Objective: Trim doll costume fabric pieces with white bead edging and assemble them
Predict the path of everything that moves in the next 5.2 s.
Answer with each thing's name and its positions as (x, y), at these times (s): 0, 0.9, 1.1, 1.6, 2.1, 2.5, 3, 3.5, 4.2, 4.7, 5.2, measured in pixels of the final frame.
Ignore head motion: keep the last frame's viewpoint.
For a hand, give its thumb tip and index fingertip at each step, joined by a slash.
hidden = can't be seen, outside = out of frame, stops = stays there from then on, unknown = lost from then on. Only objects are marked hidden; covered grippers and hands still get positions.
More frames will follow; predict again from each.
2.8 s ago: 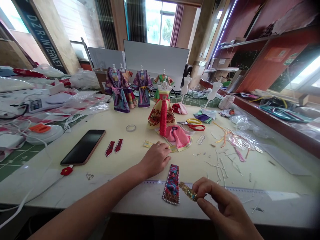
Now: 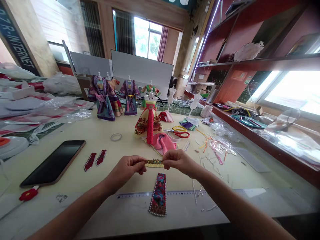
gold sequin trim strip: (154, 161) (152, 153) (151, 154) (149, 153) (150, 154) (149, 156) (148, 159) (147, 160) stops
left hand: (147, 161)/(149, 164) (143, 152)/(145, 149) (142, 151)/(143, 150) (143, 150)/(142, 152) (142, 149)/(141, 151) (139, 152)/(141, 150) (136, 155)/(140, 151) (137, 157)/(141, 151) (137, 158)/(142, 152) stops
right hand: (164, 164)/(164, 164) (162, 164)/(163, 156) (160, 166)/(162, 162) (160, 159)/(161, 157) (161, 155)/(164, 156) (160, 155)/(163, 154) (159, 157)/(159, 154) (159, 157)/(159, 153) (160, 160)/(158, 156) stops

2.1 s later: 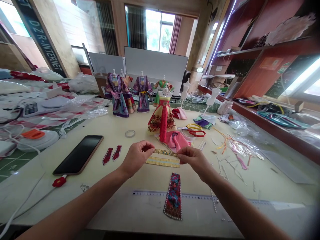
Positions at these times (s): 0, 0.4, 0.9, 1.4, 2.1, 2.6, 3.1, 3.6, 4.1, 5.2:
gold sequin trim strip: (165, 153) (163, 154) (161, 157) (161, 158) (162, 161) stops
left hand: (157, 148)/(155, 150) (153, 150)/(155, 147) (150, 153)/(153, 149) (151, 155)/(154, 148) stops
right hand: (177, 155)/(179, 156) (174, 154)/(178, 153) (173, 156)/(173, 153) (173, 156)/(173, 152) (173, 159)/(172, 155) stops

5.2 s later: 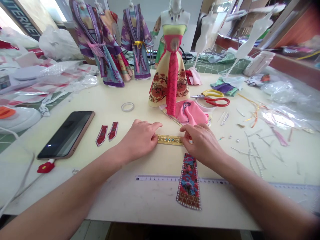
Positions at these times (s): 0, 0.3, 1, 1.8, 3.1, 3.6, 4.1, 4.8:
gold sequin trim strip: (170, 139) (169, 139) (169, 140) (177, 140) (170, 140) (171, 141) (171, 141) (177, 137)
yellow satin fabric band: (170, 142) (170, 142) (170, 142) (170, 142) (170, 142) (171, 142) (171, 142) (177, 140)
left hand: (156, 134)/(163, 127) (156, 134)/(162, 128) (156, 134)/(163, 129) (161, 139)/(171, 133) (162, 136)/(162, 133) (165, 137)/(161, 136) (165, 138)/(162, 139) (178, 138)/(179, 136)
right hand: (185, 136)/(181, 133) (185, 136)/(181, 132) (186, 136)/(182, 132) (190, 131)/(185, 130) (183, 138)/(179, 136) (179, 138)/(175, 137) (179, 138)/(175, 138) (179, 140)/(174, 131)

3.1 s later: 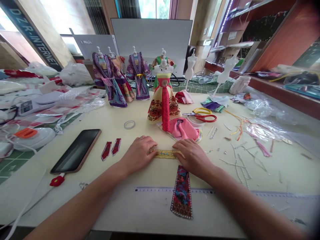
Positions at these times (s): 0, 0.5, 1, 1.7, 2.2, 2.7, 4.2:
gold sequin trim strip: (166, 154) (167, 154) (166, 154) (171, 151) (170, 148) (170, 147) (170, 145)
yellow satin fabric band: (166, 155) (166, 155) (166, 156) (171, 154) (170, 150) (170, 148) (170, 146)
left hand: (159, 150)/(158, 148) (161, 151)/(158, 151) (161, 152)/(159, 153) (170, 151)/(172, 150) (165, 148)/(166, 142) (160, 143)/(161, 137) (157, 142)/(158, 142)
right hand: (177, 151)/(173, 150) (173, 152)/(170, 151) (173, 151)/(170, 151) (172, 153)/(168, 145) (177, 146)/(175, 141) (181, 143)/(180, 139) (190, 139)/(186, 138)

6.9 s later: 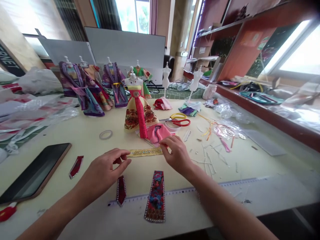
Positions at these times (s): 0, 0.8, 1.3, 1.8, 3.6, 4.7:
red and yellow scissors: (177, 120) (174, 119) (192, 117) (213, 127) outside outside
wide white tape roll: (173, 125) (173, 125) (173, 125) (174, 124) outside outside
left hand: (131, 159)/(130, 154) (134, 148)/(137, 147) (133, 148)/(136, 147) (182, 131)/(181, 126) outside outside
right hand: (162, 144)/(159, 146) (174, 119)/(174, 116) (191, 119)/(191, 118) (203, 128)/(201, 129) outside outside

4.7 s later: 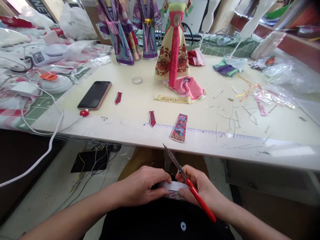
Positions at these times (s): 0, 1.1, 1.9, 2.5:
wide white tape roll: (174, 189) (174, 187) (167, 182) (169, 183)
left hand: (167, 191)/(169, 188) (166, 190)/(165, 183) (170, 182)/(177, 171) (172, 185)/(179, 167)
right hand: (178, 194)/(180, 183) (178, 191)/(180, 180) (177, 185)/(178, 176) (178, 184)/(178, 178)

